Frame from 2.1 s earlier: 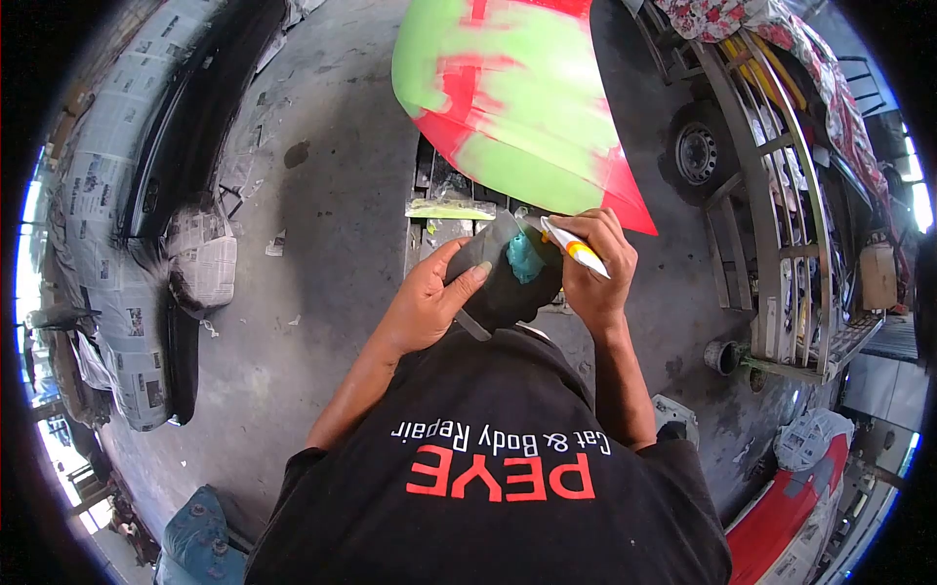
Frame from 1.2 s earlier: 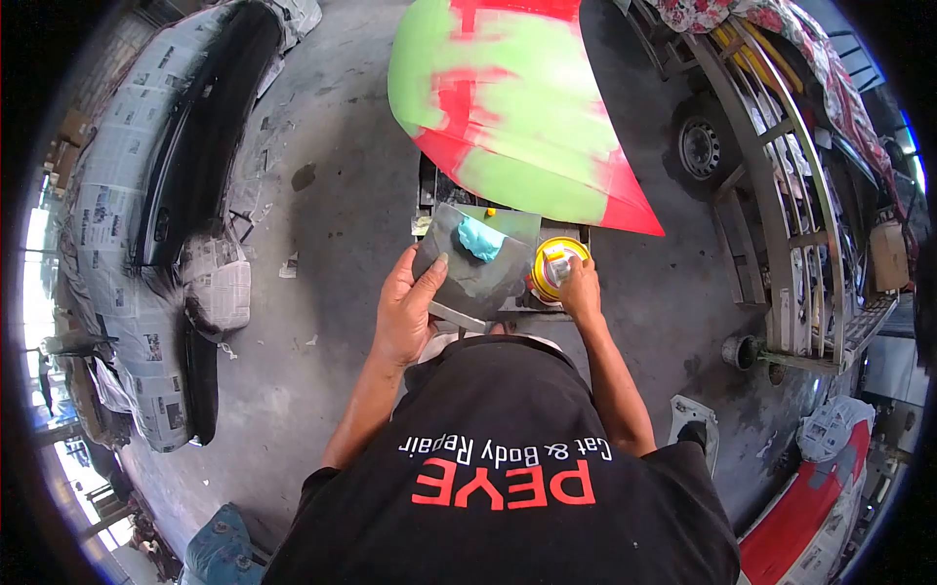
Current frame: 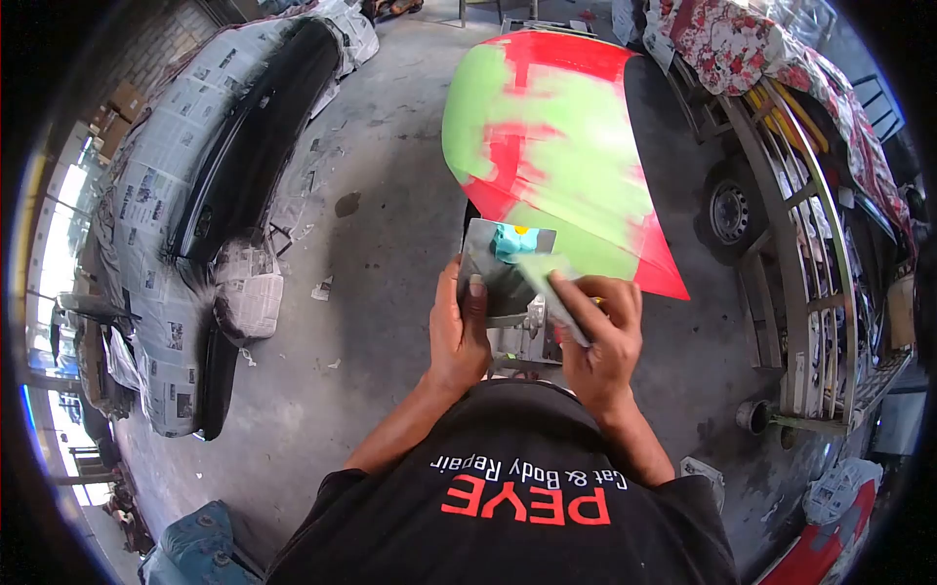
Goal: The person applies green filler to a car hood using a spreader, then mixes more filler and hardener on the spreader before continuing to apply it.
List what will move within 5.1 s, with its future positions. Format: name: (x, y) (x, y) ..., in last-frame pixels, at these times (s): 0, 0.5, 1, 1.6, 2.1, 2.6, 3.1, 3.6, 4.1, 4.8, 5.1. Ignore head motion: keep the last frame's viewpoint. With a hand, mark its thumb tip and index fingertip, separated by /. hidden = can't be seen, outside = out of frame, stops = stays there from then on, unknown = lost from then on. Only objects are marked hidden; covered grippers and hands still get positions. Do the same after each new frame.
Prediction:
metal spreader with filler blob: (501, 268) (493, 279) (499, 302) (508, 320) (476, 310) (482, 296) (496, 304) (473, 283) (516, 296) (495, 272) (490, 275)
green-stained metal spreader: (553, 291) (533, 285) (567, 273) (563, 294) (567, 287) (528, 306) (559, 287) (623, 252) (595, 280) (544, 295) (519, 290)
left hand: (478, 284)/(478, 254) (474, 298)/(469, 264) (454, 292)/(467, 262) (501, 332)/(507, 301) (439, 308)/(447, 279) (470, 313)/(468, 276) (462, 308)/(466, 280) (434, 285)/(442, 250) (497, 315)/(500, 281) (468, 293)/(465, 258) (477, 298)/(471, 264)
right hand: (555, 329)/(541, 280) (556, 331)/(529, 277) (589, 295)/(566, 264) (582, 311)/(581, 281) (583, 322)/(571, 283) (540, 350)/(518, 301) (580, 325)/(559, 283) (612, 287)/(601, 264) (598, 306)/(599, 279) (565, 336)/(539, 287) (556, 329)/(528, 284)

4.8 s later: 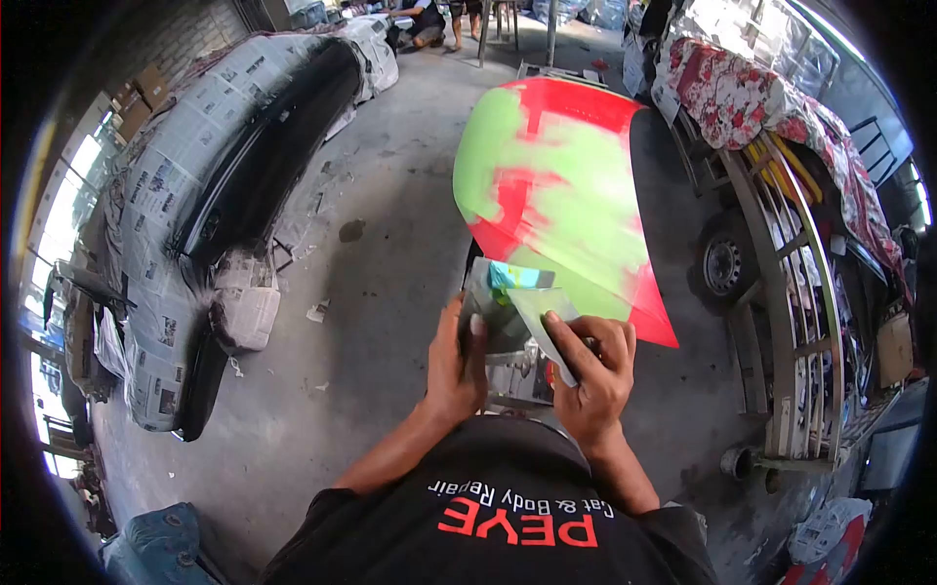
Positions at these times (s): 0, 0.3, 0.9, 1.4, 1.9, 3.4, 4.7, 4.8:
metal spreader with filler blob: (502, 304) (498, 307) (502, 335) (465, 301) (491, 333) (487, 334) (470, 319) (465, 307)
green-stained metal spreader: (546, 328) (523, 322) (536, 305) (556, 304) (527, 307) (525, 304) (551, 295) (526, 323)
left hand: (477, 321)/(476, 289) (485, 327)/(481, 296) (465, 324)/(477, 301) (423, 312)/(432, 280) (461, 329)/(468, 301) (446, 325)/(459, 297) (434, 324)/(438, 295) (441, 327)/(436, 296)
right hand: (562, 367)/(542, 320) (554, 360)/(533, 316) (564, 334)/(544, 302) (588, 307)/(587, 285) (551, 335)/(541, 304) (552, 331)/(527, 299) (566, 331)/(549, 288) (546, 357)/(528, 311)

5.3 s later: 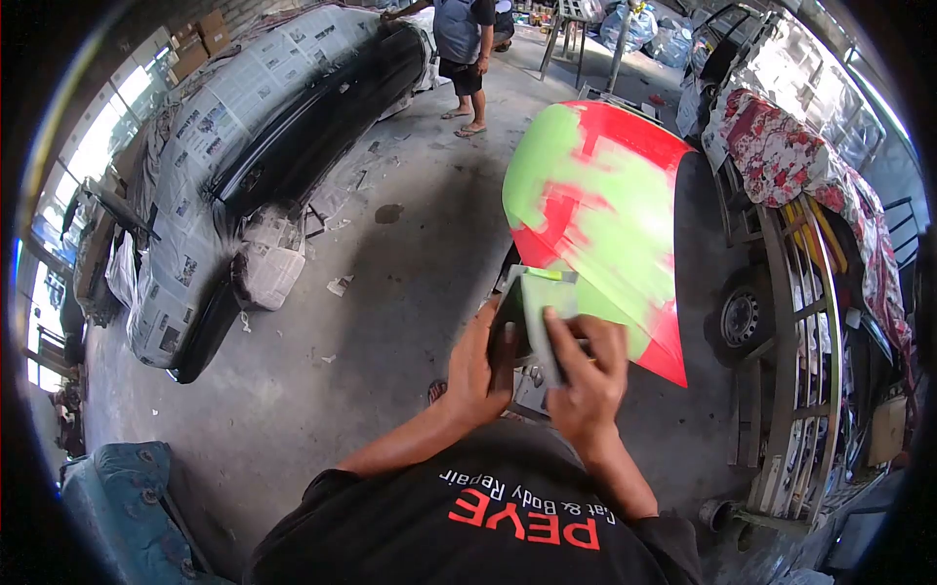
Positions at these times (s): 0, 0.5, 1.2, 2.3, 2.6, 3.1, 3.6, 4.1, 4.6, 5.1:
metal spreader with filler blob: (520, 304) (527, 328) (509, 304) (510, 288) (497, 277) (525, 327) (481, 286) (442, 307) (303, 291) (251, 290)
green-stained metal spreader: (549, 322) (582, 305) (572, 308) (545, 308) (529, 301) (577, 295) (589, 287) (509, 287) (343, 278) (261, 279)
left hand: (501, 322)/(496, 288) (490, 324)/(499, 294) (485, 312)/(491, 279) (482, 304)/(485, 274) (490, 312)/(484, 281) (501, 321)/(500, 282) (439, 295)/(444, 264) (419, 315)/(419, 289) (290, 302)/(290, 277) (254, 319)/(232, 288)
right hand: (569, 369)/(558, 312) (597, 335)/(585, 296) (597, 311)/(596, 293) (558, 355)/(544, 300) (554, 350)/(543, 296) (588, 331)/(579, 293) (617, 290)/(614, 274) (514, 309)/(510, 278) (365, 314)/(332, 271) (276, 302)/(258, 275)

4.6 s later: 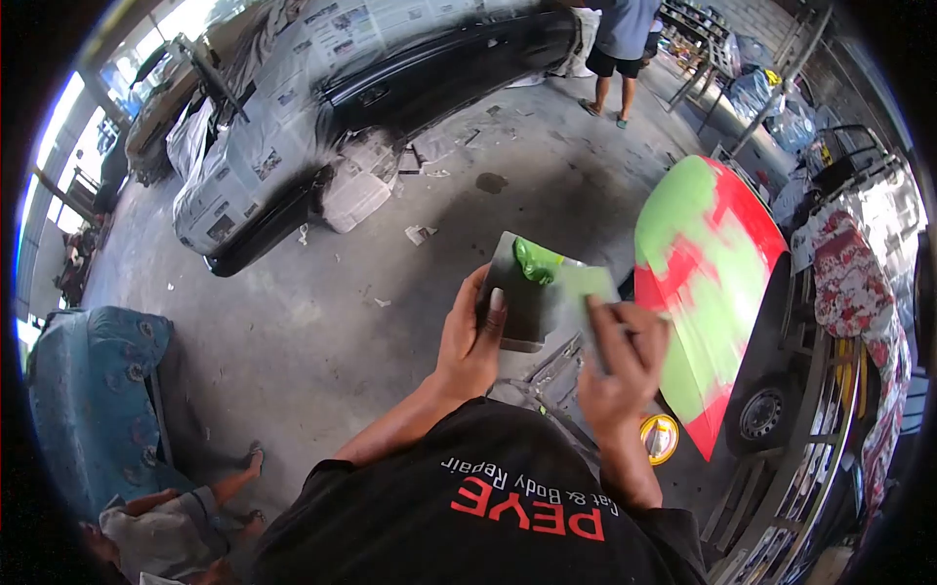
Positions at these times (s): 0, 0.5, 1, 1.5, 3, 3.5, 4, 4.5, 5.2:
metal spreader with filler blob: (521, 290) (432, 252) (371, 261) (338, 247) (435, 135) (532, 120) (548, 86) (584, 83) (660, 77)
green-stained metal spreader: (590, 304) (460, 249) (400, 220) (436, 204) (463, 133) (551, 101) (595, 102) (609, 70) (670, 86)
left hand: (501, 296)/(503, 264) (416, 286)/(400, 236) (341, 258)/(349, 241) (320, 269)/(310, 241) (424, 146)/(417, 132) (507, 109)/(508, 104) (529, 80)/(536, 79) (573, 71)/(582, 76) (652, 70)/(656, 75)
right hand: (592, 347)/(592, 297) (472, 285)/(463, 244) (425, 241)/(402, 207) (443, 215)/(442, 202) (483, 163)/(452, 121) (567, 119)/(553, 95) (615, 101)/(617, 98) (613, 84)/(614, 65) (671, 102)/(674, 79)

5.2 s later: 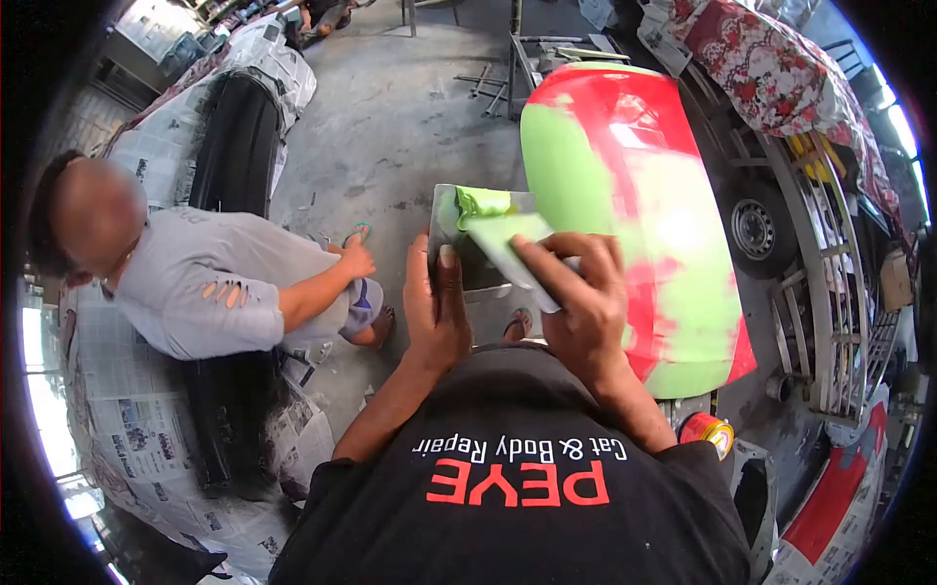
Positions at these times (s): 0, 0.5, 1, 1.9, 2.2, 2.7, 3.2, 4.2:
metal spreader with filler blob: (471, 237) (532, 160) (550, 89) (596, 85) (586, 67) (562, 49) (549, 74) (572, 79)
green-stained metal spreader: (515, 253) (595, 153) (644, 116) (638, 105) (611, 85) (583, 72) (597, 60) (636, 81)
left hand: (448, 252)/(453, 224) (510, 164)/(509, 143) (520, 70)/(538, 70) (579, 66)/(595, 70) (569, 60)/(580, 58) (548, 54)/(557, 45) (522, 56)/(542, 55) (555, 79)/(566, 71)
right hand: (545, 289)/(515, 243) (593, 189)/(593, 140) (645, 135)/(641, 110) (652, 129)/(648, 101) (621, 112)/(622, 77) (590, 100)/(588, 63) (598, 82)/(593, 50) (643, 92)/(644, 79)

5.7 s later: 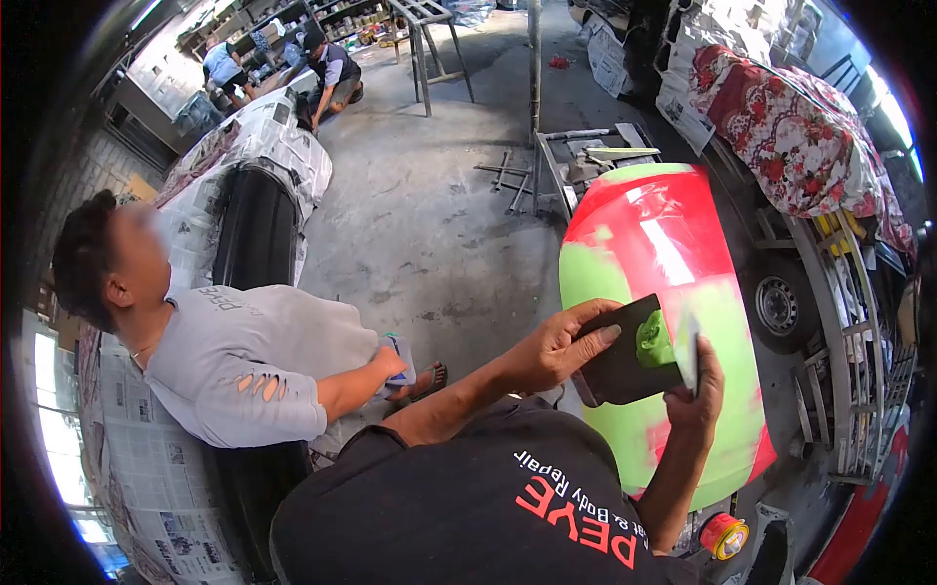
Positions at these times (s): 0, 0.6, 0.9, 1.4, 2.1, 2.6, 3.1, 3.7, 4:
metal spreader with filler blob: (627, 352) (650, 350) (645, 344) (626, 307) (641, 365) (647, 344) (655, 370) (636, 348) (631, 323)
green-stained metal spreader: (688, 351) (692, 349) (700, 346) (722, 350) (680, 363) (648, 368) (671, 400) (694, 379) (673, 367)
left hand: (612, 330)/(631, 317) (639, 356)/(654, 322) (632, 324)/(647, 302) (613, 307)/(626, 280) (631, 350)/(647, 332) (629, 343)/(640, 321) (634, 374)/(639, 345) (609, 322)/(630, 307) (609, 329)/(622, 298)
right hand: (704, 347)/(694, 339) (717, 360)/(707, 341) (708, 367)/(711, 344) (737, 364)/(736, 343) (679, 384)/(686, 363) (647, 399)/(658, 364) (669, 422)/(681, 394) (699, 376)/(698, 354) (706, 378)/(707, 363)

